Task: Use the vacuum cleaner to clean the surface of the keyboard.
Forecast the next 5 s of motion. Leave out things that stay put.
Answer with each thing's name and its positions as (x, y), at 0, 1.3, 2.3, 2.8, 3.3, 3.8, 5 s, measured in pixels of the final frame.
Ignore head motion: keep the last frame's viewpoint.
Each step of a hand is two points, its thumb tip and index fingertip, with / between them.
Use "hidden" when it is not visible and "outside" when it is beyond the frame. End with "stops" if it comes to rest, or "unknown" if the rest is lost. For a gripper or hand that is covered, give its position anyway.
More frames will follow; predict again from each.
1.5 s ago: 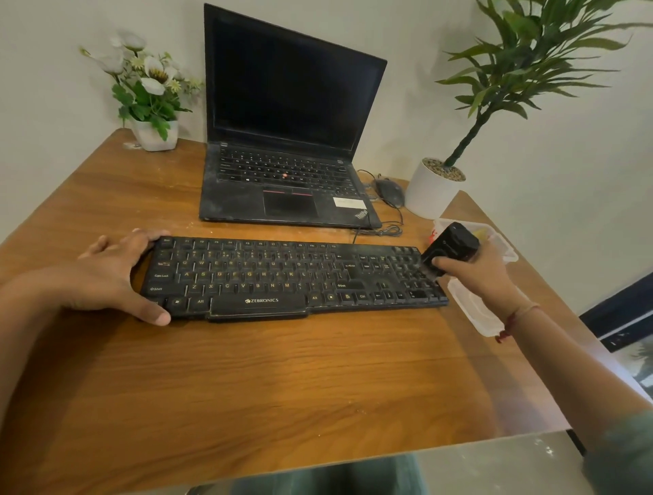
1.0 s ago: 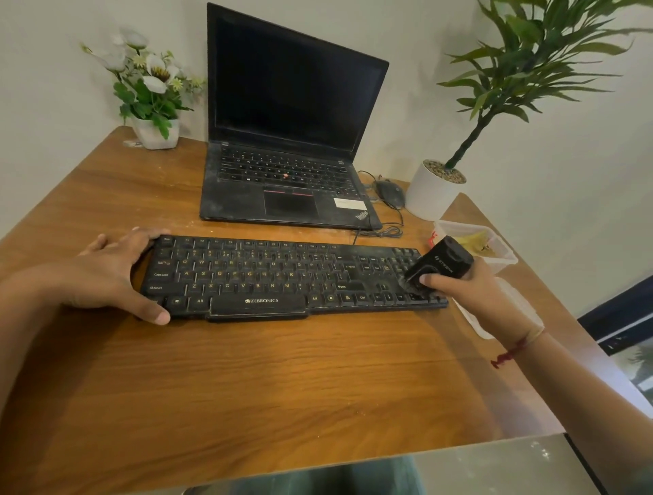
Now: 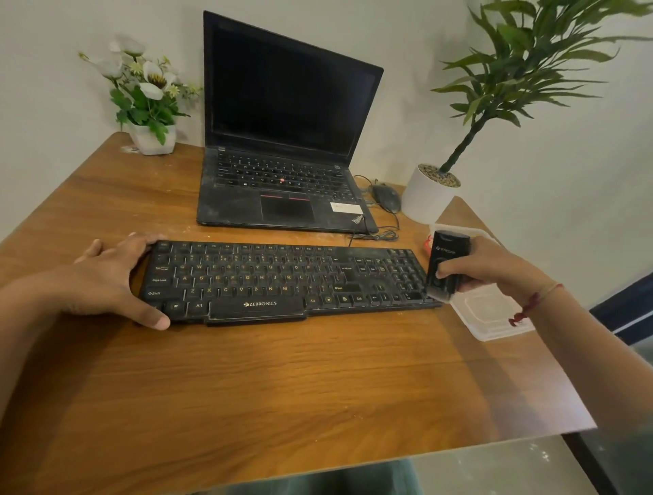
black multi-function cleaning brush tool: (446, 263) (454, 274) (177, 197) (197, 213) (374, 225) (414, 226) (215, 227)
right hand: (437, 275)/(439, 259) (441, 289)/(446, 277) (172, 219)/(176, 201) (197, 234)/(195, 208) (372, 245)/(367, 229) (410, 242)/(416, 233) (212, 253)/(209, 228)

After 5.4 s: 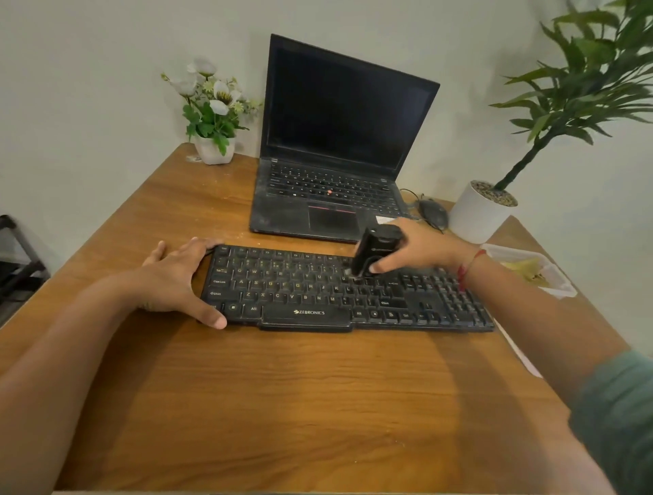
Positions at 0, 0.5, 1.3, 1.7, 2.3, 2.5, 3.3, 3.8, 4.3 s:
black multi-function cleaning brush tool: (374, 250) (497, 266) (232, 227) (268, 243) (453, 266) (489, 269) (226, 249) (372, 262) (505, 277)
right hand: (374, 271)/(368, 244) (487, 286)/(499, 271) (230, 252)/(233, 231) (264, 267)/(264, 245) (449, 290)/(447, 270) (478, 288)/(485, 270) (222, 272)/(227, 251) (369, 282)/(364, 261) (501, 303)/(508, 287)

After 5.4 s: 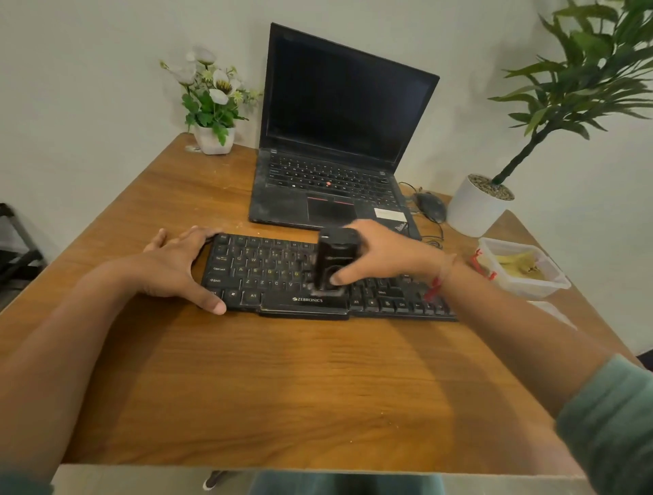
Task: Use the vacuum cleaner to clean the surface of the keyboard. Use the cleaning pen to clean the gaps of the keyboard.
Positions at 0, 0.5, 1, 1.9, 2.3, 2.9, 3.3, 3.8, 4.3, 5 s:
black multi-function cleaning brush tool: (336, 259) (495, 274) (336, 241) (382, 276) (492, 285) (506, 286) (515, 294) (390, 275) (358, 296) (353, 291)
left hand: (225, 307)/(224, 227) (224, 308)/(227, 228) (224, 308)/(222, 220) (218, 315)/(228, 224) (215, 317)/(227, 226) (215, 315)/(227, 225) (217, 316)/(228, 225) (219, 316)/(225, 222) (236, 269)/(232, 206) (237, 262)/(230, 203)
right hand: (333, 281)/(328, 260) (485, 302)/(482, 276) (331, 270)/(325, 245) (378, 300)/(374, 277) (486, 307)/(482, 292) (497, 306)/(502, 295) (509, 319)/(516, 309) (372, 289)/(380, 264) (338, 301)/(383, 257) (336, 302)/(363, 267)

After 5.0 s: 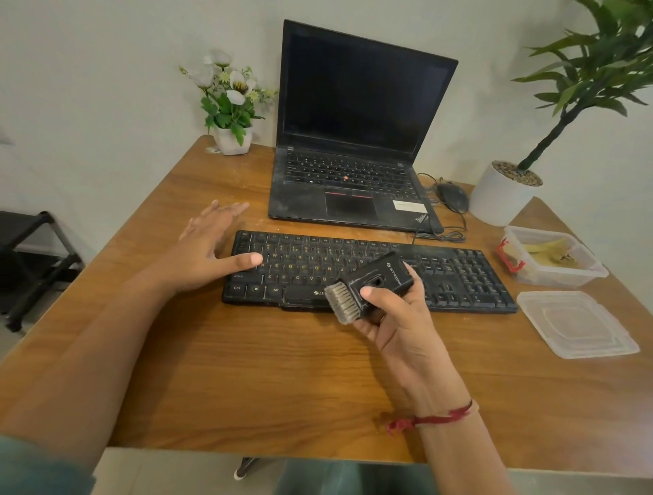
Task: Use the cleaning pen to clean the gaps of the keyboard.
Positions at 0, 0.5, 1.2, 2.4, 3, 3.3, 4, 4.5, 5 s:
black multi-function cleaning brush tool: (374, 284) (351, 276) (344, 263) (319, 278) (321, 274) (322, 274) (322, 253) (316, 260) (317, 261)
left hand: (259, 257)/(250, 200) (303, 262)/(301, 206) (331, 298)/(336, 239) (319, 325)/(326, 255) (329, 322)/(328, 248) (328, 321)/(325, 247) (334, 296)/(323, 228) (333, 301)/(322, 243) (338, 302)/(324, 242)
right hand: (357, 294)/(383, 259) (345, 273)/(365, 246) (347, 273)/(367, 224) (318, 294)/(340, 241) (329, 288)/(358, 238) (329, 291)/(353, 246) (320, 267)/(317, 239) (311, 270)/(306, 249) (315, 260)/(304, 258)

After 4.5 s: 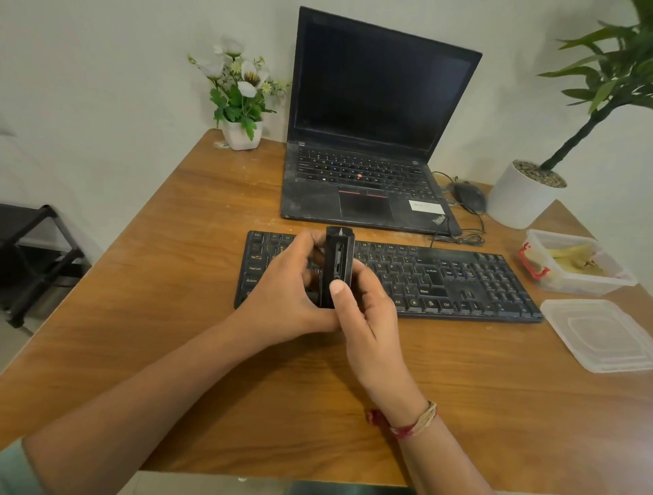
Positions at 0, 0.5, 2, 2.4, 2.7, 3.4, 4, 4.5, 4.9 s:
black multi-function cleaning brush tool: (338, 267) (339, 269) (357, 277) (354, 276) (354, 277) (360, 287) (340, 192) (317, 193) (295, 193)
left hand: (354, 311)/(344, 249) (362, 314)/(346, 249) (361, 321)/(351, 221) (364, 320)/(341, 219) (360, 320)/(341, 224) (343, 267)/(342, 221) (259, 269)/(260, 188) (246, 321)/(255, 216) (257, 317)/(258, 223)
right hand: (333, 279)/(326, 255) (339, 270)/(324, 265) (360, 256)/(339, 246) (360, 277)/(342, 247) (356, 262)/(338, 246) (366, 244)/(329, 272) (337, 176)/(346, 178) (292, 186)/(312, 180) (268, 193)/(291, 184)

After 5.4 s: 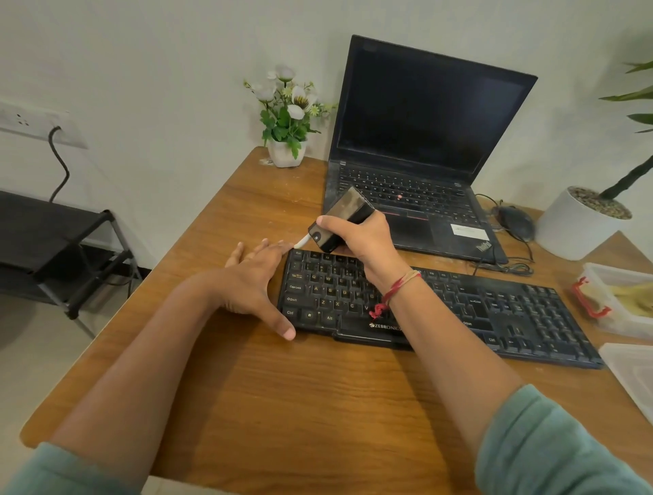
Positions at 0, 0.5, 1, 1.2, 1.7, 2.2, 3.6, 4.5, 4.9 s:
black multi-function cleaning brush tool: (341, 219) (378, 222) (432, 236) (458, 231) (403, 228) (442, 235) (512, 254) (572, 263) (516, 254)
right hand: (317, 219)/(334, 212) (354, 225)/(368, 216) (409, 237)/(424, 226) (434, 229)/(450, 223) (382, 226)/(392, 221) (421, 233)/(430, 228) (490, 249)/(507, 244) (544, 263)/(559, 271) (490, 250)/(507, 250)

